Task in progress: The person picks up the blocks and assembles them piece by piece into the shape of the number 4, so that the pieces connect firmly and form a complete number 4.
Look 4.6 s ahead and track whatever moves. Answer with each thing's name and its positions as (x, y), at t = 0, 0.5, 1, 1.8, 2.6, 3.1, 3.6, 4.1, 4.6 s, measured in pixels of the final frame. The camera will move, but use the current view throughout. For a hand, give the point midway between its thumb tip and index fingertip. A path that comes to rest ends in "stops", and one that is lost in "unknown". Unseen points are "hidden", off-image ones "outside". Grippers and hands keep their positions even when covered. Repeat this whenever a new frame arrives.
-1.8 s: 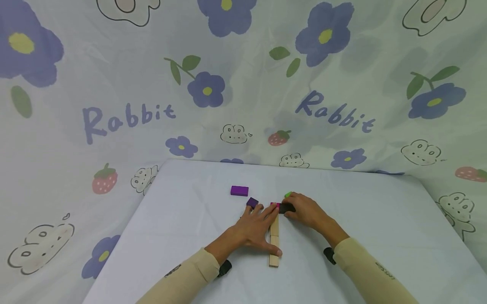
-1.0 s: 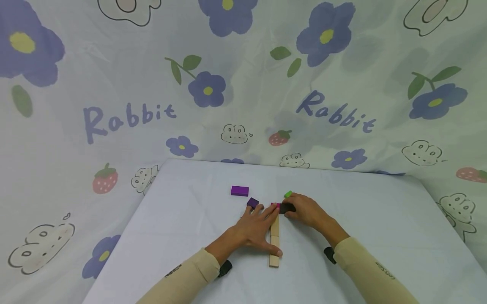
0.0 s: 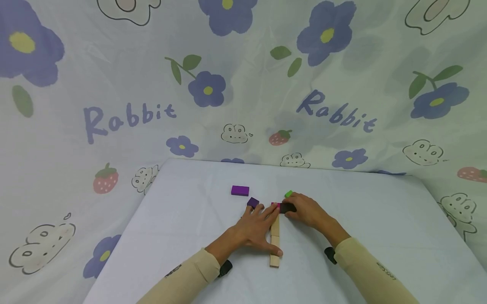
right hand: (277, 211) (278, 211) (279, 209) (272, 221) unknown

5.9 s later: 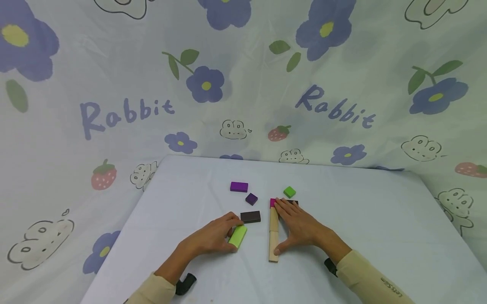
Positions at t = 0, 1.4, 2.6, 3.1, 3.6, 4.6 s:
lime green rectangular block: (237, 236) (249, 216) (266, 189) (272, 187) (276, 186) (277, 188)
left hand: (233, 239) (244, 218) (261, 192) (267, 188) (270, 187) (272, 188)

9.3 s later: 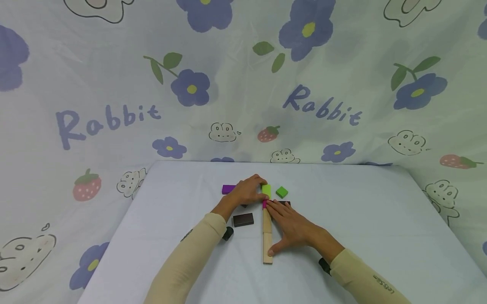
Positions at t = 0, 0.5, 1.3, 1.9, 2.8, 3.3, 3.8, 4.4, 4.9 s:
left hand: (260, 192) (260, 190) (256, 190) (256, 195) (253, 205) (252, 209) (248, 217) (245, 221) (243, 224)

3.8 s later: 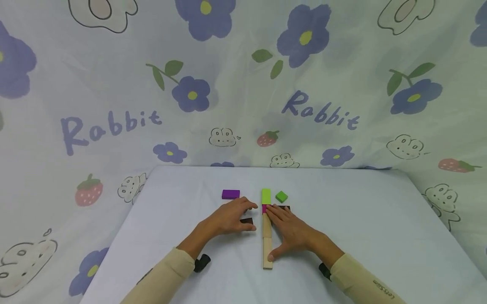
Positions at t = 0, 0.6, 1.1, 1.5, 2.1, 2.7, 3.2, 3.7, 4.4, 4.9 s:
dark brown rectangular block: (244, 223) (244, 223) (244, 224) (244, 225) (245, 223) (248, 218) (249, 214) (252, 211) stops
left hand: (248, 221) (245, 225) (243, 228) (240, 228) (240, 227) (243, 220) (244, 216) (247, 213) stops

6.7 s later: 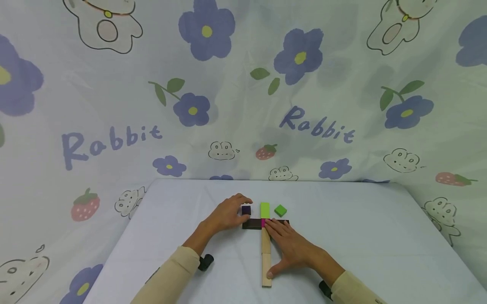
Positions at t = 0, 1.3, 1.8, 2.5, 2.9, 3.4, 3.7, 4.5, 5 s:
small dark purple square block: (246, 210) (246, 209) (245, 209) (246, 206) (246, 209) (242, 214) (240, 215) (237, 220) (238, 221)
left hand: (243, 211) (239, 211) (239, 210) (239, 208) (239, 211) (235, 216) (232, 218) (230, 222) (230, 223)

